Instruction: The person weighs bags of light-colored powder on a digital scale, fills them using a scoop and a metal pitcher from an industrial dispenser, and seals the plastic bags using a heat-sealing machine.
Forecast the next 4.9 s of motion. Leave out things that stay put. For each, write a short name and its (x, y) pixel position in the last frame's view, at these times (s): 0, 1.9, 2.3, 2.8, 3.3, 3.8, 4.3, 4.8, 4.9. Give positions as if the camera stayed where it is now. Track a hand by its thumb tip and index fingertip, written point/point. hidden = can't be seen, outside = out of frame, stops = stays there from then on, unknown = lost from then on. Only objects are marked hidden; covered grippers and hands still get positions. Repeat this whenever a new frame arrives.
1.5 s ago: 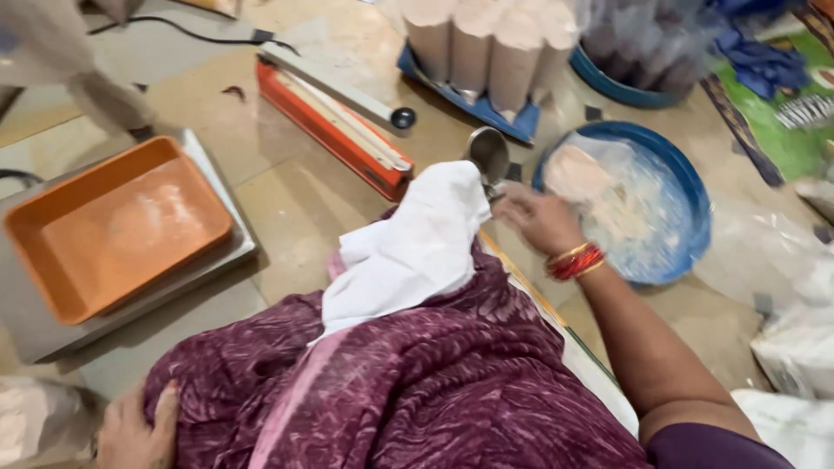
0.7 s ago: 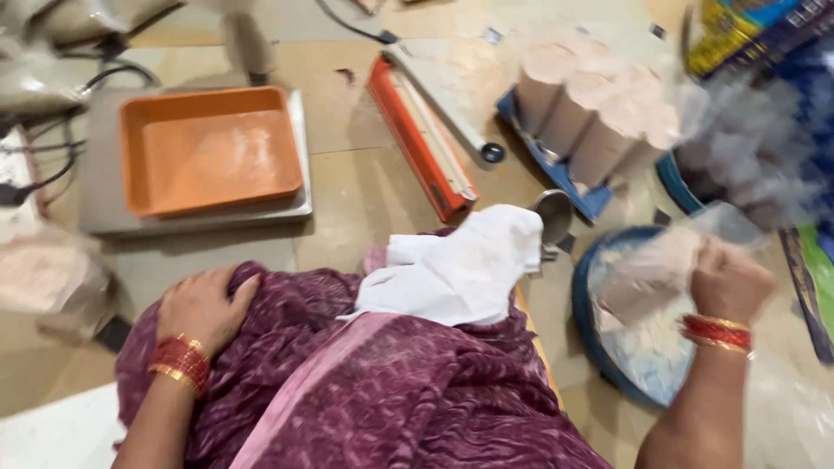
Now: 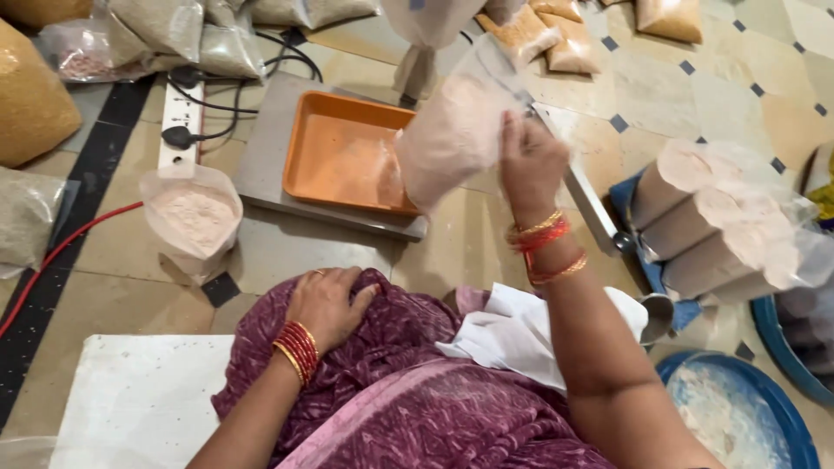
clear plastic bag of pale powder: (456, 130) (430, 127) stops
steel pitcher with handle: (654, 318) (690, 225) (250, 194) (212, 219) (324, 206) (550, 129) (508, 70) (531, 94) (538, 124)
left hand: (374, 289)/(356, 273) (295, 247)/(242, 234) (170, 237)/(146, 231) (150, 229)/(161, 210) (307, 291)/(279, 269) (331, 295)/(300, 272) stops
right hand: (506, 115)/(514, 149) (723, 220)/(722, 215) (266, 184)/(289, 174) (225, 217)/(240, 204) (381, 175)/(386, 180) (542, 100)/(556, 107) (469, 122)/(471, 126) (522, 102)/(538, 100) (543, 97)/(550, 101)

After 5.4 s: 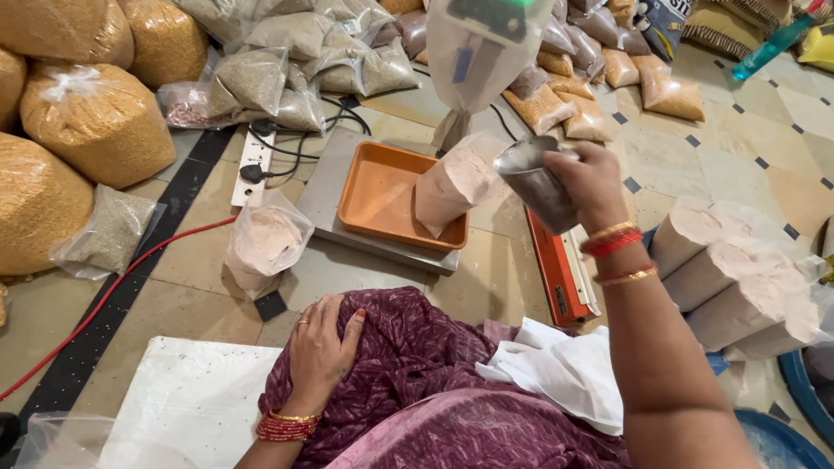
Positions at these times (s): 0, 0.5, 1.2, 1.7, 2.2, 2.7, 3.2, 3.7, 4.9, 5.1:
clear plastic bag of pale powder: (456, 184) (456, 184) (456, 184) (456, 184) (473, 170) (470, 162) (522, 228) (507, 302) (488, 318) (484, 322)
steel pitcher with handle: (540, 181) (509, 179) (577, 202) (699, 342) (646, 345) (655, 342) stops
left hand: (360, 316)/(339, 295) (359, 314)/(338, 295) (324, 311)/(317, 303) (373, 324)/(351, 284) (468, 228)/(469, 194) (472, 170)/(456, 177) (521, 197)/(507, 199) (457, 278)/(468, 282) (460, 298)/(471, 296) (461, 300)/(462, 302)
right hand: (546, 155)/(553, 159) (508, 162)/(516, 168) (635, 199)/(637, 213) (740, 356)/(739, 367) (643, 369)/(641, 369) (572, 383)/(576, 364) (594, 270)/(596, 231) (548, 310)/(548, 310) (483, 293)/(482, 275) (474, 292)/(474, 293)

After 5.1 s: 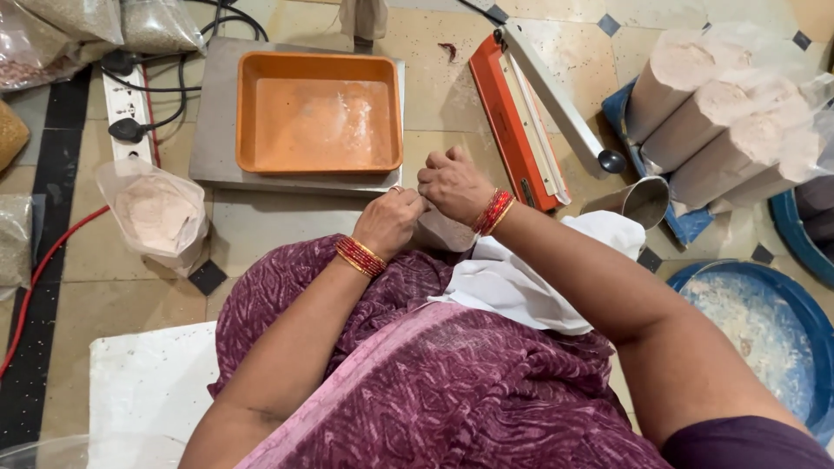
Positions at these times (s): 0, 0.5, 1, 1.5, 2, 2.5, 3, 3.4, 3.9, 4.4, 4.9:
clear plastic bag of pale powder: (443, 229) (453, 213) (452, 211) (454, 208) (450, 207) (461, 192) (447, 209) (455, 213) (456, 210) (458, 209) (451, 206)
right hand: (429, 195)/(431, 196) (480, 181)/(488, 186) (523, 208)/(533, 228) (547, 300)/(552, 258) (507, 264)/(512, 233) (421, 225)/(432, 215) (470, 238)/(470, 240) (540, 239)/(536, 237) (584, 320)/(583, 285) (562, 307)/(527, 275) (506, 222)/(486, 212)

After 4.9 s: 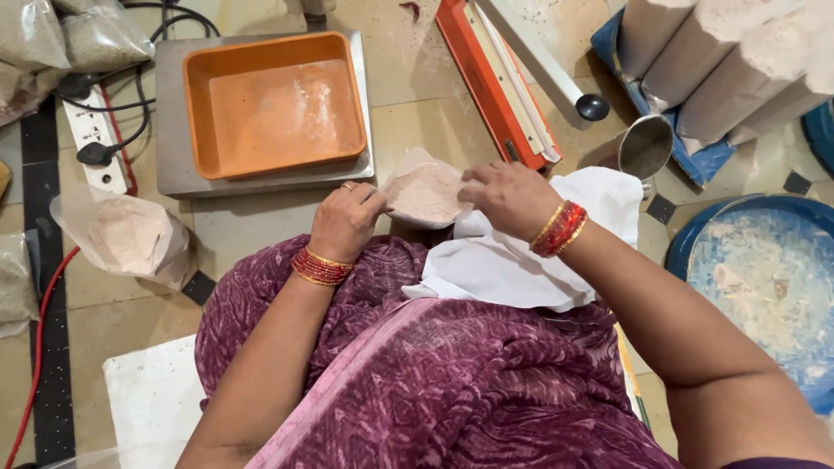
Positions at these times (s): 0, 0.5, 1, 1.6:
left hand: (386, 206)/(380, 204) (375, 177)/(361, 184) (381, 181)/(377, 175) (381, 172)/(374, 174)
right hand: (483, 200)/(460, 193) (487, 172)/(488, 175) (470, 178)/(473, 170) (472, 177)/(470, 170)

